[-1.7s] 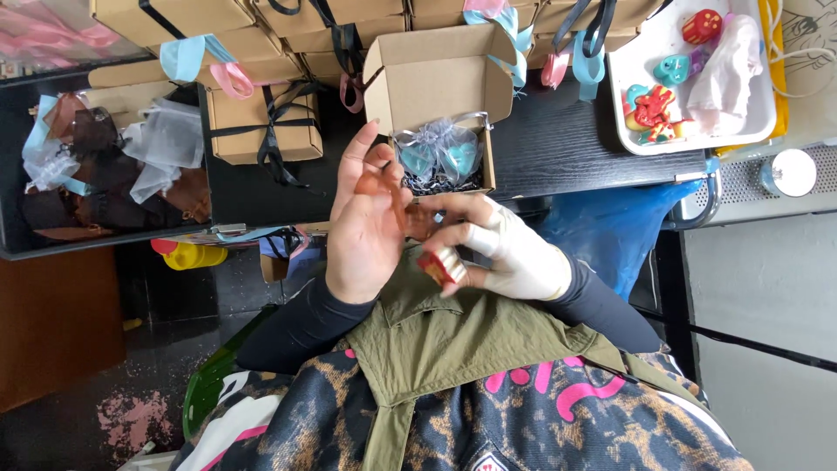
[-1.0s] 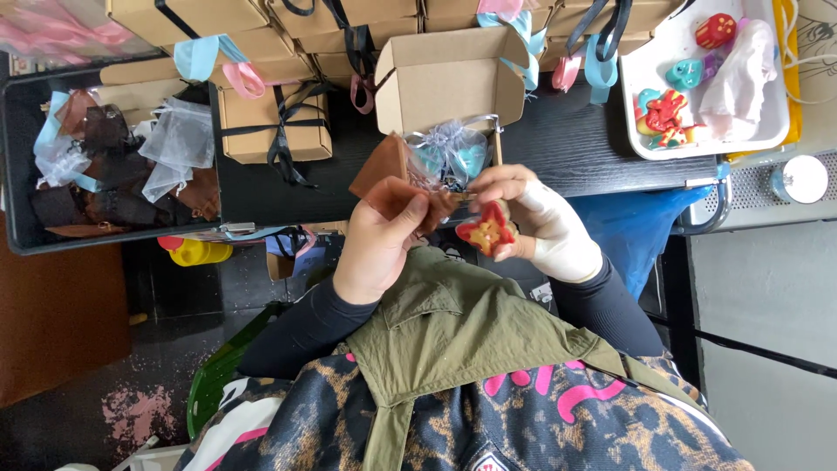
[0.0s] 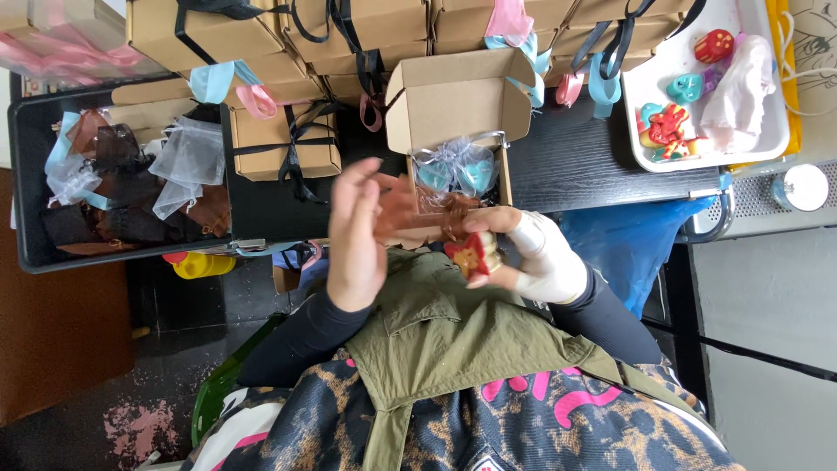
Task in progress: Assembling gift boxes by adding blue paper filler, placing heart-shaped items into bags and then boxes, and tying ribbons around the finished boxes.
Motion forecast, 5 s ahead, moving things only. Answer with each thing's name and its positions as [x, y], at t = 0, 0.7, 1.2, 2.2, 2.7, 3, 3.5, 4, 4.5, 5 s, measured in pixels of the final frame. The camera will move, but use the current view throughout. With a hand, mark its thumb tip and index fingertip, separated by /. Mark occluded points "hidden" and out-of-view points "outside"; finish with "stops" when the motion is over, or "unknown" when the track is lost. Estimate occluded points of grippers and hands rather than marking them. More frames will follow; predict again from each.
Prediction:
brown organza bag: [416, 213] [421, 300] [424, 265] [434, 231] [430, 233] [432, 229] [427, 226] [436, 233] [432, 226] [436, 234]
red and yellow molded piece: [472, 255] [481, 285] [475, 266] [497, 240] [455, 233] [470, 223] [457, 237] [487, 211] [474, 224] [459, 248]
left hand: [376, 185]/[387, 169] [446, 299]/[444, 260] [438, 306]/[409, 255] [434, 249]/[433, 209] [451, 257]/[448, 208] [451, 261]/[456, 205] [454, 254]/[458, 198] [455, 266]/[469, 196] [438, 259]/[460, 168] [461, 274]/[468, 195]
right hand: [470, 282]/[472, 226] [499, 309]/[465, 263] [494, 293]/[467, 242] [503, 270]/[507, 211] [464, 271]/[469, 201] [475, 268]/[480, 201] [461, 263]/[484, 221] [497, 245]/[493, 178] [469, 251]/[505, 214] [470, 279]/[473, 222]

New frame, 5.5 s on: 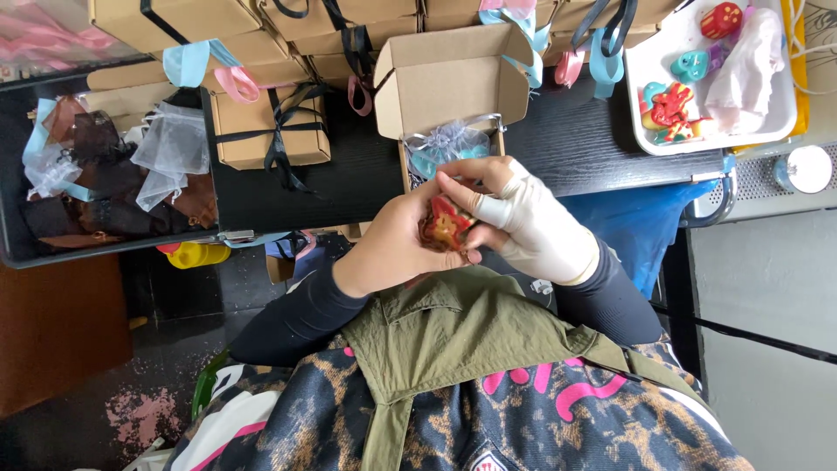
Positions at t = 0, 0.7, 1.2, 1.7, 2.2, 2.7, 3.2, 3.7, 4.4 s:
brown organza bag: [435, 230] [440, 260] [440, 260] [430, 262] [443, 249] [453, 244] [460, 234] [452, 257] [437, 258]
red and yellow molded piece: [447, 225] [444, 213] [445, 207] [451, 212] [452, 205] [450, 206] [446, 198] [453, 222] [429, 270]
left hand: [466, 261]/[468, 195] [432, 214]/[462, 176] [426, 209]/[460, 184] [417, 207]/[475, 197] [418, 206]/[474, 189] [417, 202]/[463, 187] [437, 222]/[441, 173] [435, 224]/[441, 195] [433, 235]/[427, 236]
right hand: [469, 241]/[440, 181] [450, 237]/[447, 196] [457, 233]/[446, 191] [448, 244]/[450, 193] [454, 213]/[461, 192] [458, 189]/[452, 185] [463, 210]/[460, 190] [473, 218]/[465, 205] [468, 272]/[475, 250]

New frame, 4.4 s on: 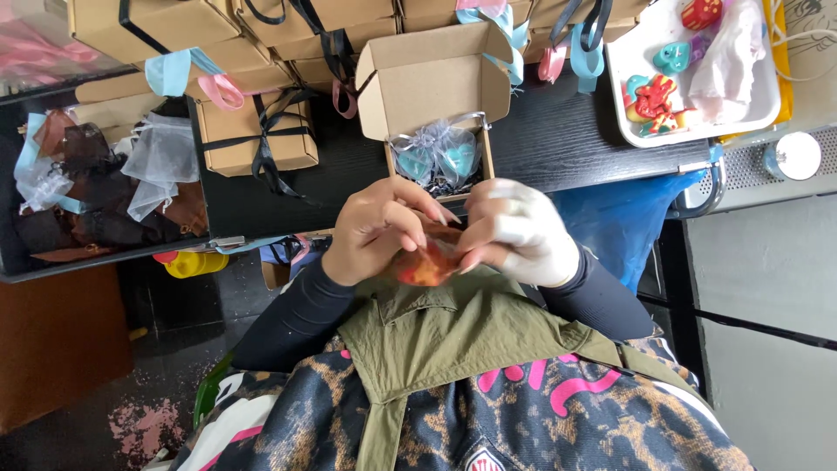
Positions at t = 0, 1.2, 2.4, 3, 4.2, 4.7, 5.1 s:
brown organza bag: [429, 256] [422, 236] [448, 178] [440, 176] [445, 178] [446, 178] [444, 197]
red and yellow molded piece: [421, 268] [420, 238] hidden [438, 181] [441, 184] [444, 183] [437, 199]
cardboard gift box: [435, 115] [435, 115] [435, 115] [435, 115] [444, 127] [440, 129] [444, 177]
left hand: [425, 233]/[418, 234] [388, 169]/[421, 144] [442, 172]/[438, 160] [433, 169]/[422, 162] [432, 210]/[397, 133] [433, 212]/[403, 144] [420, 224]/[373, 146]
right hand: [460, 270]/[467, 247] [482, 251]/[508, 243] [449, 172]/[464, 163] [454, 174]/[472, 166] [452, 200]/[479, 172] [479, 153]/[513, 129] [489, 212]/[502, 112]

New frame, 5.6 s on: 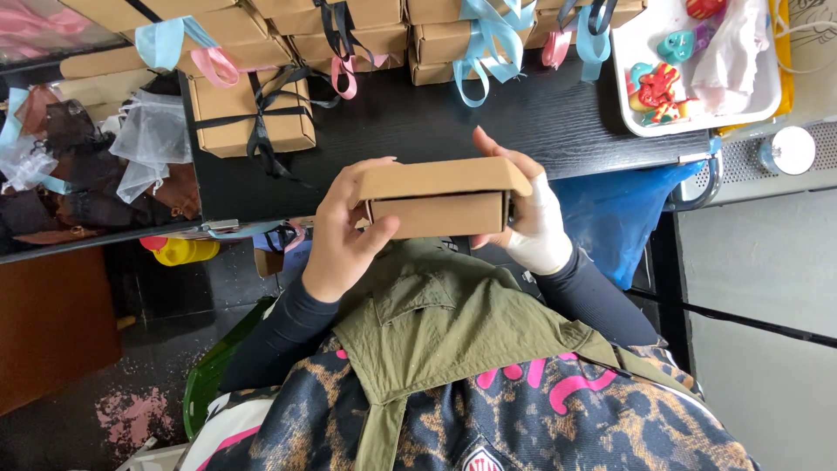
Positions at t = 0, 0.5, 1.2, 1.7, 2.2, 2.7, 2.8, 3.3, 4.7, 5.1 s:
cardboard gift box: [438, 199] [449, 213] [438, 213] [435, 171] [468, 135] stops
light blue ribbon: hidden hidden hidden hidden hidden [245, 239] [227, 238] [211, 232] [428, 266] [475, 206]
left hand: [400, 224]/[387, 161] [425, 243]/[406, 196] [410, 235]/[397, 190] [406, 204]/[420, 172] [264, 211]/[251, 215] [237, 239]/[224, 252] [232, 240]/[221, 251] [205, 231]/[193, 238] [387, 260]/[388, 259] [368, 232]/[376, 214]
right hand: [470, 253]/[495, 147] [489, 239]/[497, 177] [477, 230]/[485, 180] [467, 207]/[451, 185] [464, 178]/[479, 155] [471, 158]/[484, 150] [471, 158]/[484, 150] [472, 158]/[484, 149] [457, 270]/[440, 255] [588, 177]/[591, 153]

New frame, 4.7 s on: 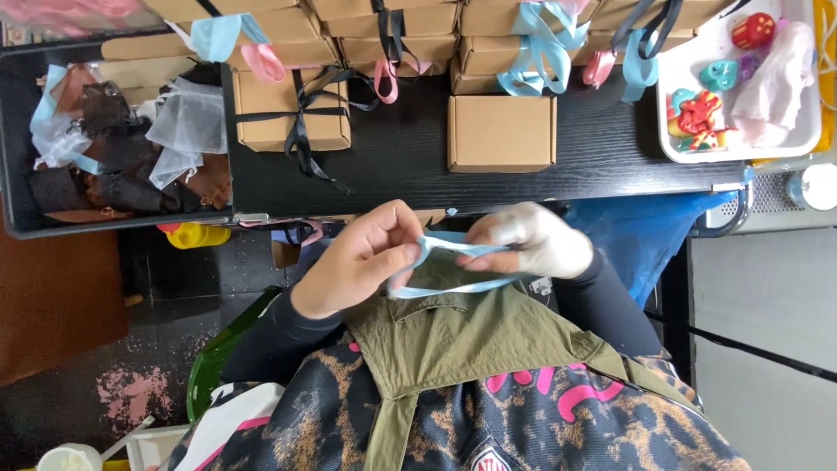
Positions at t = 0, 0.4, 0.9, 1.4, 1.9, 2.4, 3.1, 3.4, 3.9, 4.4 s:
cardboard gift box: [501, 132] [501, 132] [501, 132] [501, 132] [499, 127] [499, 156] [441, 210] [424, 203] [436, 165] [438, 162]
light blue ribbon: [451, 262] [503, 205] [487, 207] [481, 207] [412, 227] [431, 221] [475, 204] [494, 196] [513, 172] [562, 164]
left hand: [414, 252]/[414, 251] [396, 223]/[404, 205] [376, 208]/[369, 198] [363, 206]/[367, 196] [342, 248]/[352, 233] [420, 224]/[443, 208] [409, 177]/[436, 156] [405, 174]/[412, 140] [431, 141]/[399, 104] [432, 140]/[396, 98]
right hand: [478, 268]/[463, 251] [617, 185]/[625, 161] [612, 226]/[630, 220] [597, 188]/[616, 191] [517, 174]/[539, 94] [499, 211]/[552, 140] [495, 192]/[456, 199] [524, 187]/[519, 204] [551, 177]/[558, 170] [640, 160]/[651, 147]

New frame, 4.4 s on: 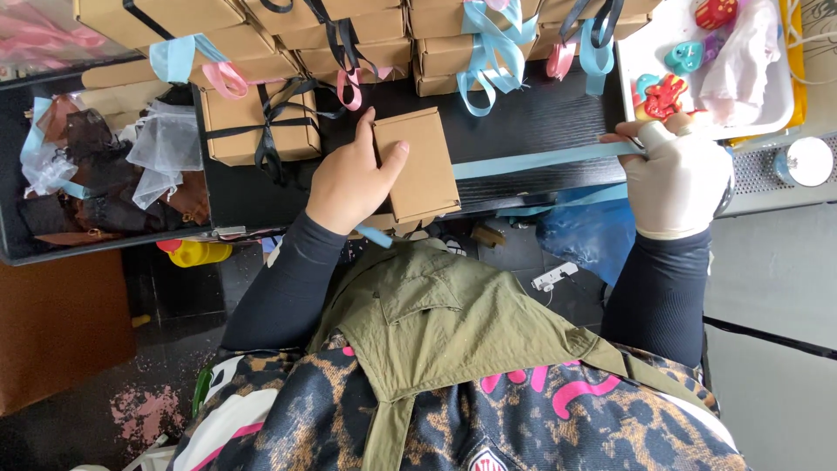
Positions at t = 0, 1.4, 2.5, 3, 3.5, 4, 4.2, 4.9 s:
cardboard gift box: [415, 167] [428, 177] [423, 181] [429, 174] [435, 173] [440, 182] [442, 192] [447, 189]
light blue ribbon: [536, 160] [512, 160] [555, 174] [519, 171] [408, 195] [421, 203] [412, 200] [429, 195]
left hand: [402, 147]/[366, 108] [458, 229]/[458, 111] [444, 236]/[464, 164] [470, 216]/[466, 159] [448, 159]/[457, 114] [447, 159]/[406, 95] [437, 163]/[401, 98] [403, 187]/[424, 128]
right hand: [612, 150]/[621, 137] [519, 166]/[518, 119] [660, 152]/[715, 82] [554, 148]/[550, 60] [439, 294]/[409, 236] [436, 141]/[442, 100] [445, 140]/[442, 107] [448, 201]/[466, 192]

